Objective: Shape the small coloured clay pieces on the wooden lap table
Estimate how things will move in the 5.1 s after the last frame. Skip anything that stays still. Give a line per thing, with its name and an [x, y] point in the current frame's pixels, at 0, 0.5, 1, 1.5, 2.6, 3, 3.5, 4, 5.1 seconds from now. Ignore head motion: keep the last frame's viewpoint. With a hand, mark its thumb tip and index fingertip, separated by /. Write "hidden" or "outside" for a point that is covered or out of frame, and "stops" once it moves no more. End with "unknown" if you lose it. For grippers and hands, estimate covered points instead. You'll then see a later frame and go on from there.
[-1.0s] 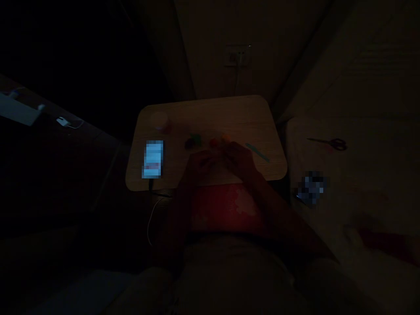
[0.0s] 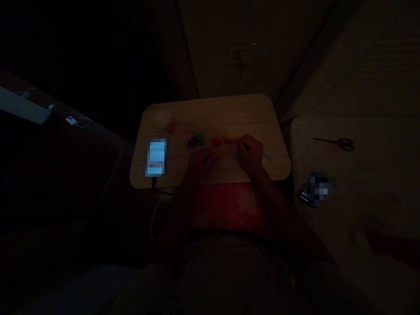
left hand: [218, 155]/[217, 161] [218, 155]/[217, 162] [219, 155]/[218, 162] [219, 155]/[217, 163] [218, 155]/[217, 162] [219, 155]/[218, 162] [219, 155]/[217, 162] [217, 154]/[218, 157] [220, 152]/[220, 150]
right hand: [234, 139]/[239, 151] [235, 141]/[233, 142] [234, 140]/[238, 152] [235, 140]/[235, 139] [236, 138]/[238, 147] [233, 142]/[232, 143] [232, 141]/[227, 144] [227, 149]/[227, 150] [227, 152]/[227, 153]

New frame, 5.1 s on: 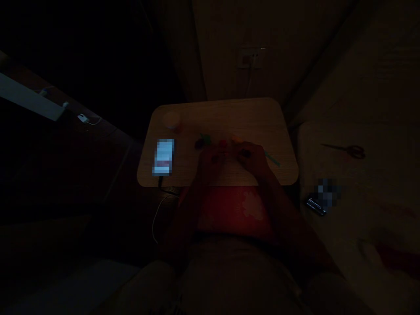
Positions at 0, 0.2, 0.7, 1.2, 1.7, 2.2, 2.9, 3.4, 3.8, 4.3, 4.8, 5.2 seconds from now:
left hand: [227, 154]/[227, 152] [227, 154]/[227, 152] [227, 156]/[227, 154] [229, 157]/[228, 156] [222, 150]/[223, 148] [228, 154]/[228, 156] [229, 156]/[224, 167] [229, 155]/[223, 165] [224, 154]/[218, 165] [223, 153]/[223, 161] stops
right hand: [234, 154]/[233, 155] [231, 156]/[230, 154] [230, 156]/[231, 154] [230, 158]/[230, 156] [230, 156]/[229, 154] [226, 161]/[225, 153] [226, 161]/[224, 162] [229, 158]/[225, 160] [240, 148]/[234, 152] [237, 150]/[232, 151] [238, 148]/[239, 154] [243, 146]/[237, 146]

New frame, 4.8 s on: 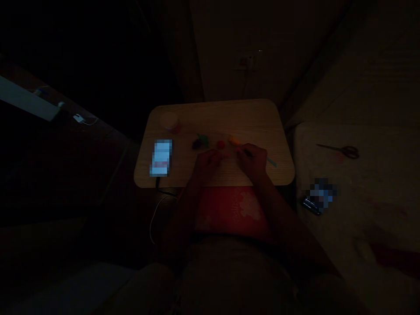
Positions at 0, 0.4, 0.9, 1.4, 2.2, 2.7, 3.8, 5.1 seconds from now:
pink clay piece: [220, 156] [220, 156] [220, 156] [220, 156] [215, 152] [216, 152] [218, 148] [214, 148]
left hand: [220, 155]/[220, 163] [220, 155]/[219, 162] [219, 155]/[220, 162] [221, 154]/[221, 160] [215, 150]/[218, 154] [220, 155]/[220, 156] [215, 149]/[220, 151] [212, 150]/[219, 146]
right hand: [235, 148]/[237, 155] [240, 146]/[234, 146] [237, 147]/[234, 149] [234, 150]/[239, 155] [234, 150]/[232, 148] [231, 152]/[231, 150] [235, 148]/[229, 145] [236, 148]/[236, 155]

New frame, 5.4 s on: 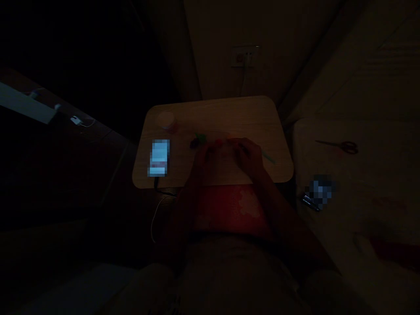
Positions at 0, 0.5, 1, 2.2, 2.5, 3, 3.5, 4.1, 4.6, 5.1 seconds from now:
pink clay piece: [217, 147] [215, 151] [215, 151] [218, 152] [224, 153] [224, 157] [221, 156] [217, 154] [218, 155] [218, 158]
left hand: [214, 149]/[218, 148] [215, 158]/[218, 160] [222, 155]/[220, 146] [221, 156]/[223, 148] [225, 157]/[226, 151] [227, 160]/[229, 158] [224, 156]/[226, 160] [221, 152]/[224, 157] [220, 153]/[223, 154] [224, 157]/[216, 160]
right hand: [234, 145]/[230, 142] [233, 146]/[230, 144] [229, 150]/[227, 153] [232, 147]/[228, 148] [224, 156]/[226, 156] [222, 159]/[228, 162] [231, 148]/[231, 158] [234, 145]/[235, 158] stops

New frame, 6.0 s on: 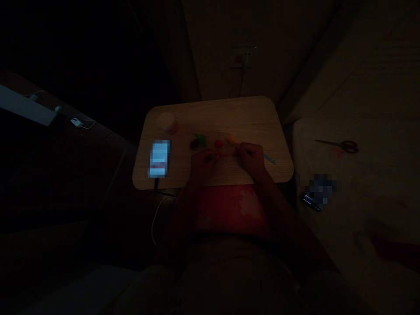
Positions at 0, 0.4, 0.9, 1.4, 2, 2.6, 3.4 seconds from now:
left hand: [219, 155]/[221, 153] [218, 153]/[218, 161] [220, 151]/[217, 155] [219, 153]/[221, 155] [217, 151]/[220, 155] [219, 154]/[219, 159] [218, 152]/[220, 151]
right hand: [235, 145]/[236, 158] [235, 145]/[235, 158] [235, 145]/[236, 158] [236, 144]/[236, 157] [236, 144]/[236, 157] [236, 144]/[236, 156] [223, 156]/[221, 151]

